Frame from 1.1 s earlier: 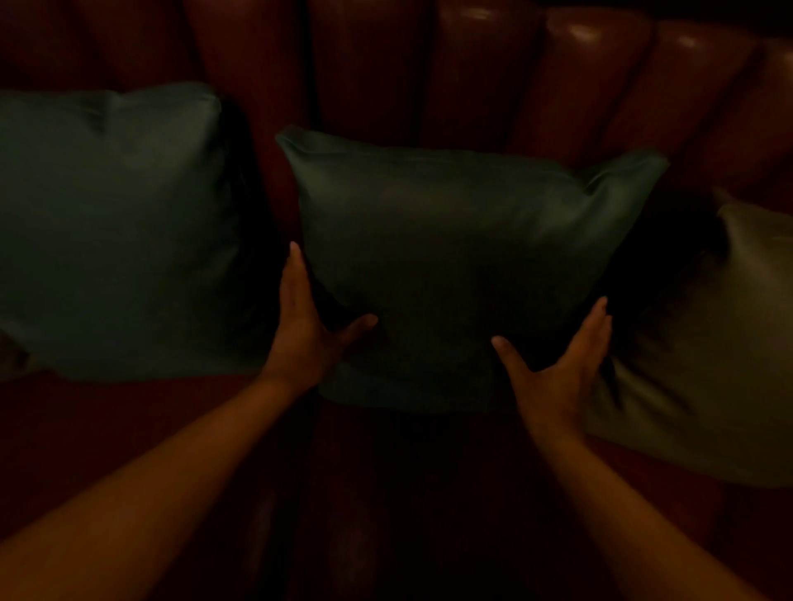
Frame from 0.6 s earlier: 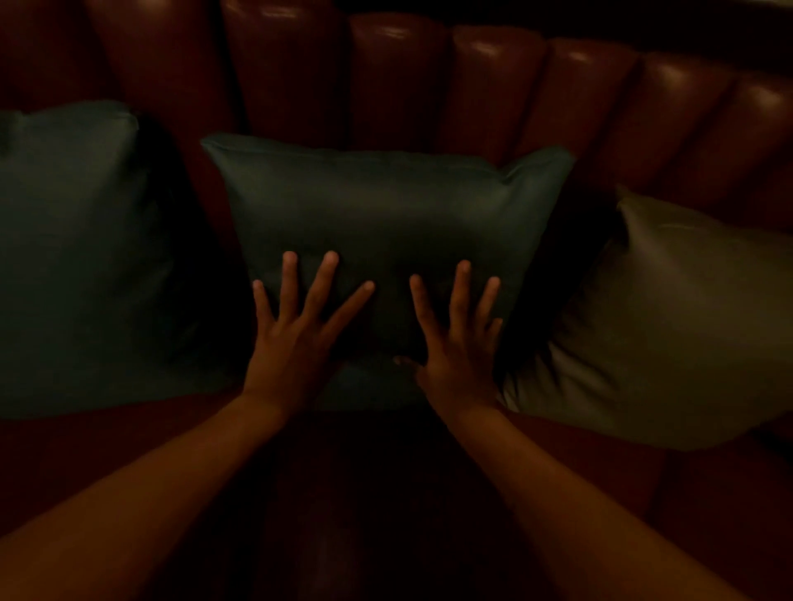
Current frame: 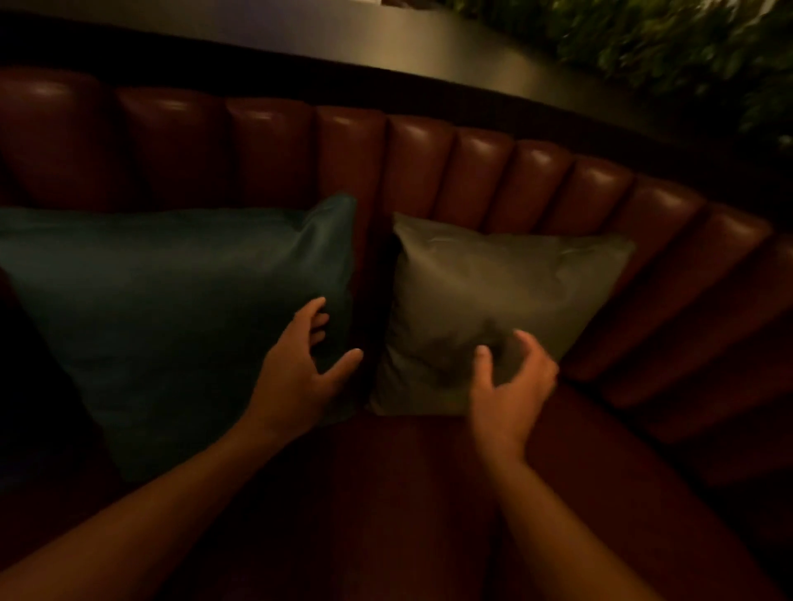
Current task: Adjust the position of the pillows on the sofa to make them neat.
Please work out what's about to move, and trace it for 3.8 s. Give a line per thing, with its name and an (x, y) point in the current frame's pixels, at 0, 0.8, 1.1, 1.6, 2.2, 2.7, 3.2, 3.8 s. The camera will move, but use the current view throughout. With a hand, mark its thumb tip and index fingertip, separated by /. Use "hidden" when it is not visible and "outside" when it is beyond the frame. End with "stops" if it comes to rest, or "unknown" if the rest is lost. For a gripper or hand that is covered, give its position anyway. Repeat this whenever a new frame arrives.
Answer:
olive green pillow: (486, 310) (471, 309) (518, 315) (522, 319) (512, 317) (518, 319) (521, 312) (528, 316)
left hand: (359, 359)/(322, 298) (457, 343)/(417, 296) (499, 345)/(461, 293) (477, 377)/(428, 310) (478, 365)/(449, 352) (479, 346)/(447, 293) (535, 344)/(563, 265) (515, 358)/(542, 282)
right hand: (487, 351)/(518, 334) (534, 335)/(591, 304) (577, 352)/(637, 328) (580, 358)/(658, 340) (498, 353)/(530, 301) (515, 351)/(555, 300) (529, 353)/(588, 283) (544, 359)/(586, 292)

